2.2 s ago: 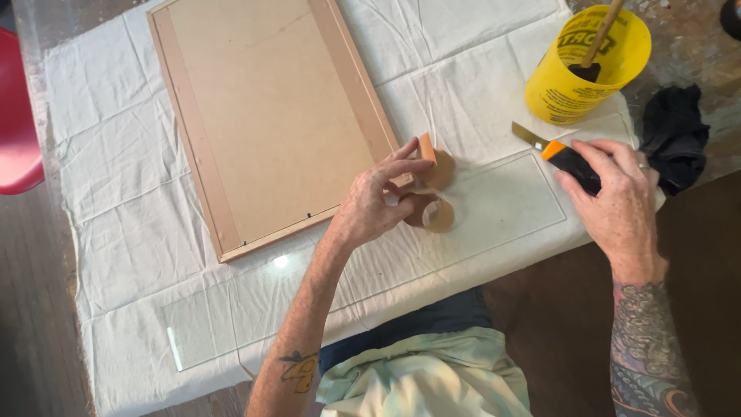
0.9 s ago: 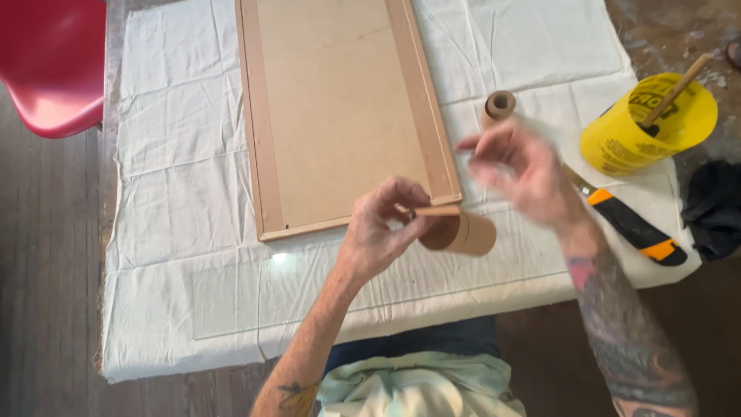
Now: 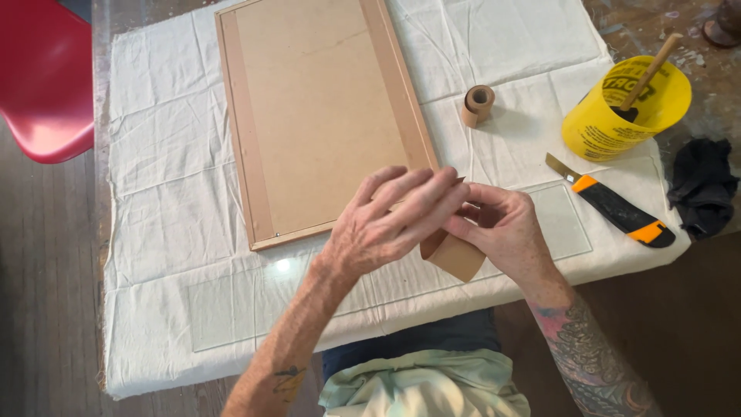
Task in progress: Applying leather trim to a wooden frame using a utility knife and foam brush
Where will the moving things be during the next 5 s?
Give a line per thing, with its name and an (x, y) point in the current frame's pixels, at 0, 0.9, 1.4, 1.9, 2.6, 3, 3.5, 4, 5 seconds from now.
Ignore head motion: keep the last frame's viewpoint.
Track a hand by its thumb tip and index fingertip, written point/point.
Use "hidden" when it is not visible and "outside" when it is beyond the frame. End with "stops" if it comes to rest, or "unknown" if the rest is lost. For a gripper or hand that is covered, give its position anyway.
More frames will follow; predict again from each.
brown tape strip: (454, 253) (476, 251) (422, 231) (426, 266) (452, 260) (442, 244) (374, 265) (369, 255) (369, 255)
foam brush with wooden handle: (646, 79) (646, 79) (646, 79) (646, 79) (646, 79) (646, 79) (646, 79) (646, 79) (652, 112)
yellow plastic cup: (625, 109) (625, 109) (625, 109) (625, 109) (625, 109) (625, 109) (625, 109) (625, 109) (616, 124)
left hand: (432, 199)/(464, 190) (388, 170)/(393, 159) (263, 207)/(265, 204) (415, 235)/(436, 217) (420, 196)/(418, 196) (308, 206)/(306, 207) (245, 292)/(260, 279) (638, 160)/(596, 58) (624, 159)/(627, 86)
right hand: (443, 228)/(444, 208) (515, 317)/(540, 301) (561, 249)/(554, 247) (442, 204)/(449, 191) (447, 219)/(460, 188) (554, 285)/(562, 248) (448, 242)/(444, 224) (663, 55)/(700, 51) (654, 87)/(668, 91)

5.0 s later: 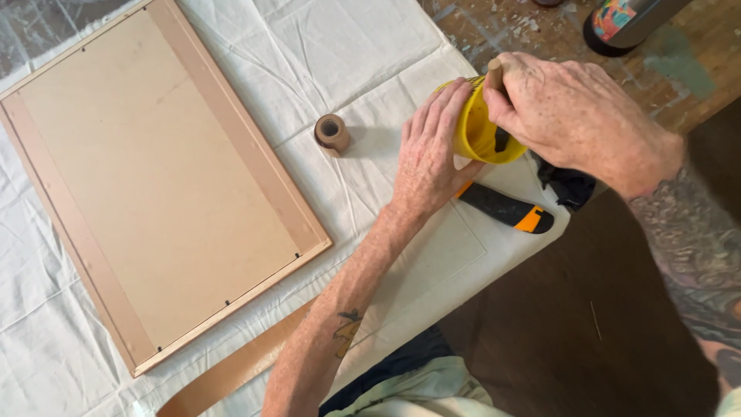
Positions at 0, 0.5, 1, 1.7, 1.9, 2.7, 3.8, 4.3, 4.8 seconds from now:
brown tape strip: (262, 351) (262, 351) (262, 351) (273, 340) (268, 347) (289, 327) (290, 329) (296, 330) (279, 338)
foam brush with wooden handle: (499, 114) (523, 90) (442, 213) (254, 349) (239, 359) (259, 348) (413, 251) (214, 385) (392, 275)
yellow plastic cup: (478, 119) (490, 108) hidden hidden hidden hidden (435, 140) stops
left hand: (495, 156)/(469, 89) (500, 161)/(446, 78) (245, 345)/(231, 339) (180, 413)/(169, 408) (179, 410)/(173, 406) (190, 406)/(180, 397) (182, 410)/(184, 408) (176, 415)/(176, 416) (183, 411)/(181, 405)
right hand: (489, 93)/(506, 90) (547, 43)/(538, 56) (452, 231)/(435, 216) (233, 360)/(237, 353) (213, 375)/(218, 368) (239, 364)/(241, 360) (401, 259)/(403, 256) (198, 410)/(195, 398) (379, 286)/(376, 284)

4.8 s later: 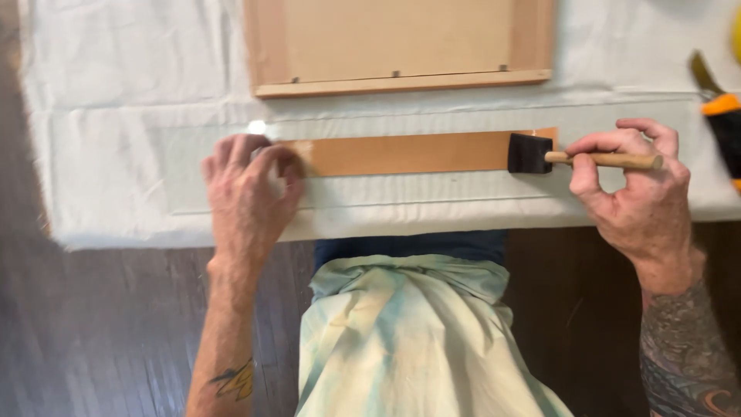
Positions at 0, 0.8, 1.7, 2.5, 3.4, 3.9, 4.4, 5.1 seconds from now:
brown tape strip: (417, 154) (414, 154) (383, 165) (375, 158) (414, 151) (424, 155) (434, 160) (433, 128)
foam brush with wooden handle: (581, 159) (511, 75) (226, 164) (209, 142) hidden hidden hidden hidden
left hand: (288, 166)/(290, 160) (420, 203)/(395, 176) (460, 205)/(417, 193) (454, 203)/(400, 168) (398, 171)/(400, 145) (403, 164)/(400, 147) (388, 172)/(385, 139) (281, 147)/(275, 96)
right hand: (578, 159)/(576, 155) (491, 77)/(484, 76) (218, 178)/(243, 155) (208, 158)/(226, 142) unknown

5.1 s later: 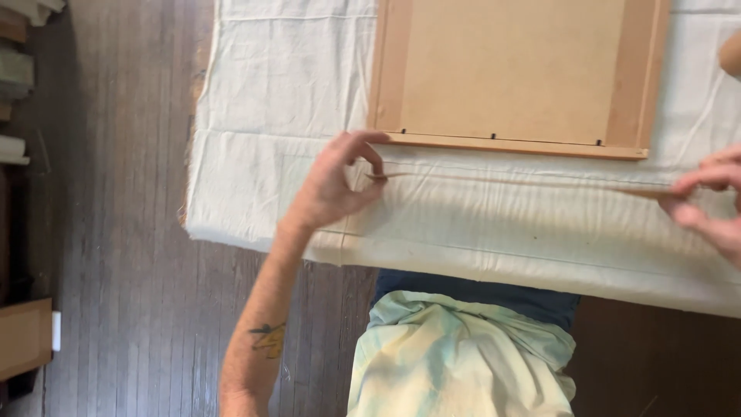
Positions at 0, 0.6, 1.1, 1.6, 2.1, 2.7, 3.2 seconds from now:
brown tape strip: (521, 182) (499, 126) stops
left hand: (382, 180)/(389, 138) (372, 127)/(370, 83) (372, 129)/(373, 87) stops
right hand: (667, 205)/(678, 187) (626, 139)/(635, 133) (624, 142)/(635, 130) (614, 146)/(636, 145) (613, 145)/(640, 149) (616, 146)/(647, 148) (617, 150)/(648, 149)

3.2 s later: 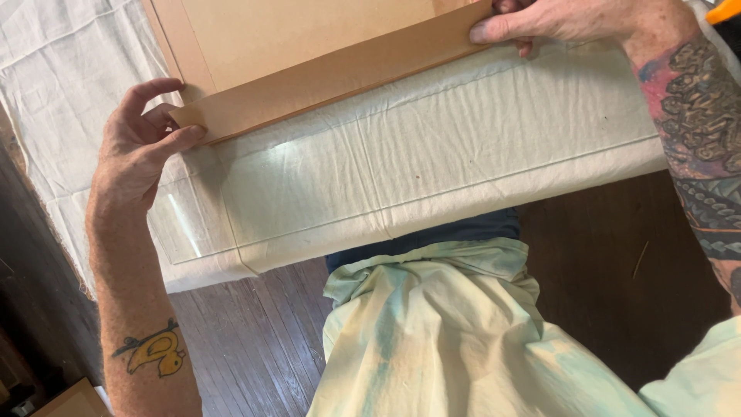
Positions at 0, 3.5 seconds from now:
left hand: (199, 135)/(182, 84) (200, 138)/(170, 116)

